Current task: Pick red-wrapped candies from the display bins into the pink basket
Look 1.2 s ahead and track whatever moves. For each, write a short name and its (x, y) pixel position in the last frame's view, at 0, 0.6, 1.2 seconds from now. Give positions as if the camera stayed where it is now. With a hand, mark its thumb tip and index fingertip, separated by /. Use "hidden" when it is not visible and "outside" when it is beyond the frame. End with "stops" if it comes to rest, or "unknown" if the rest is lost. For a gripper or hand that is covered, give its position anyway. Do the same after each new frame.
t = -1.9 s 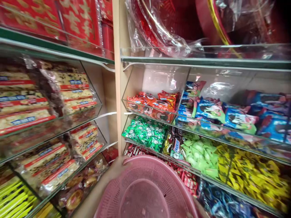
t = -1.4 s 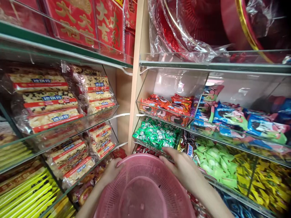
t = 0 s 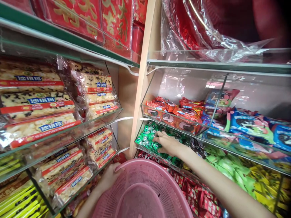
right hand: (161, 150)/(154, 144) (161, 143)/(156, 142) (162, 135)/(156, 133)

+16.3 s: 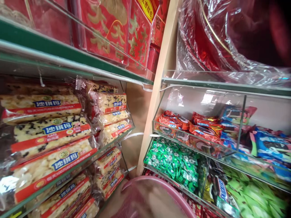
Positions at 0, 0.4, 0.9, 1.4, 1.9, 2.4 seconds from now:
pink plastic basket: hidden (147, 206) (149, 207) (152, 204) (153, 201) (154, 200)
right hand: (140, 188)/(137, 179) (146, 165)/(144, 161) (155, 154)/(151, 153) (160, 148)/(164, 142) (156, 155)/(160, 146) (163, 151)/(162, 147)

